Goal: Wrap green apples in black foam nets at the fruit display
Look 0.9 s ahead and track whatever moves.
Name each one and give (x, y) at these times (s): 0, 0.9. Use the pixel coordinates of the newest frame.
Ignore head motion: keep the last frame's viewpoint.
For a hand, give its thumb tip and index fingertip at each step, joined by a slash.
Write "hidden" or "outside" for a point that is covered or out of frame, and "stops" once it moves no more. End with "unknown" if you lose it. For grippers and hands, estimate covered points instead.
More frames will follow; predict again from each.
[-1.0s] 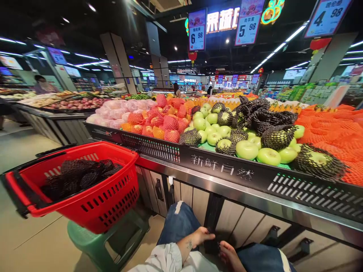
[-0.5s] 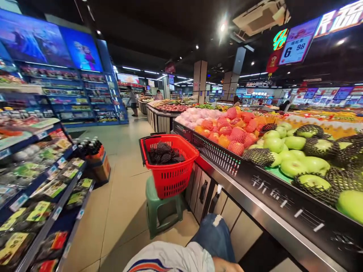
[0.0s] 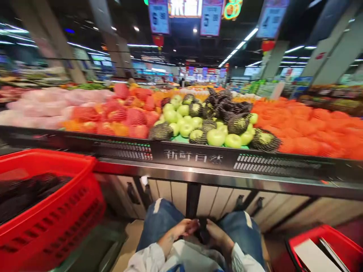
green apple in black foam net: (202, 229) (238, 140)
right hand: (198, 227)/(194, 222) (230, 144)/(238, 143)

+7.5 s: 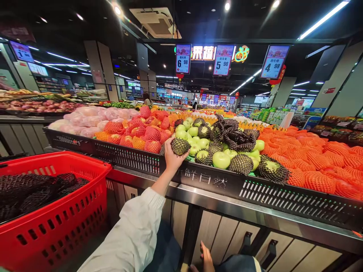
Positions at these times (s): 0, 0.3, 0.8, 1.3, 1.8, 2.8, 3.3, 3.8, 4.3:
green apple: (180, 147) (180, 145) (182, 146) (191, 151) (192, 152) (189, 155) stops
green apple: (195, 150) (195, 150) (195, 148) (204, 139) (203, 138) (168, 233) (175, 239) (174, 241) (187, 262)
black foam net: hidden hidden hidden hidden hidden hidden (235, 157) (205, 232) (198, 271)
left hand: (189, 151)/(175, 139) (188, 147)/(174, 139) (190, 149)/(176, 139) (194, 159)/(191, 143) (197, 161)/(189, 144) (165, 225)/(178, 227) (173, 231)/(181, 240) (172, 233)/(183, 238) (190, 250)/(193, 254)
right hand: (191, 258)/(197, 239) (203, 173)/(205, 163) (191, 153)/(199, 148) (198, 141)/(209, 140) (197, 139)/(209, 137) (222, 152)/(227, 147) (234, 148)/(232, 149) (216, 228)/(219, 229) (195, 263)/(197, 261)

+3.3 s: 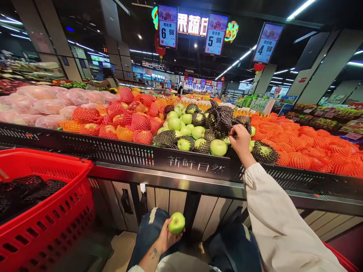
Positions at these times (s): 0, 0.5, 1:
green apple: (176, 223) (176, 225) (189, 239)
black foam net: (234, 144) (206, 214) (199, 244)
left hand: (174, 217)/(182, 223) (173, 218)/(184, 220) (191, 229)/(194, 231)
right hand: (232, 135)/(231, 136) (216, 209)/(219, 209) (197, 239)/(198, 236)

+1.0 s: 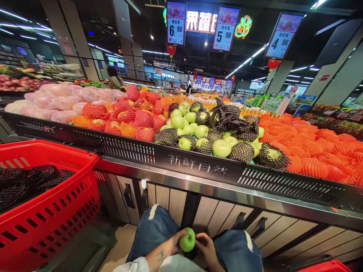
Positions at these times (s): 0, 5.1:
left hand: (190, 229)/(193, 231) (189, 233)/(189, 239)
right hand: (195, 240)/(196, 237) (188, 246)/(185, 239)

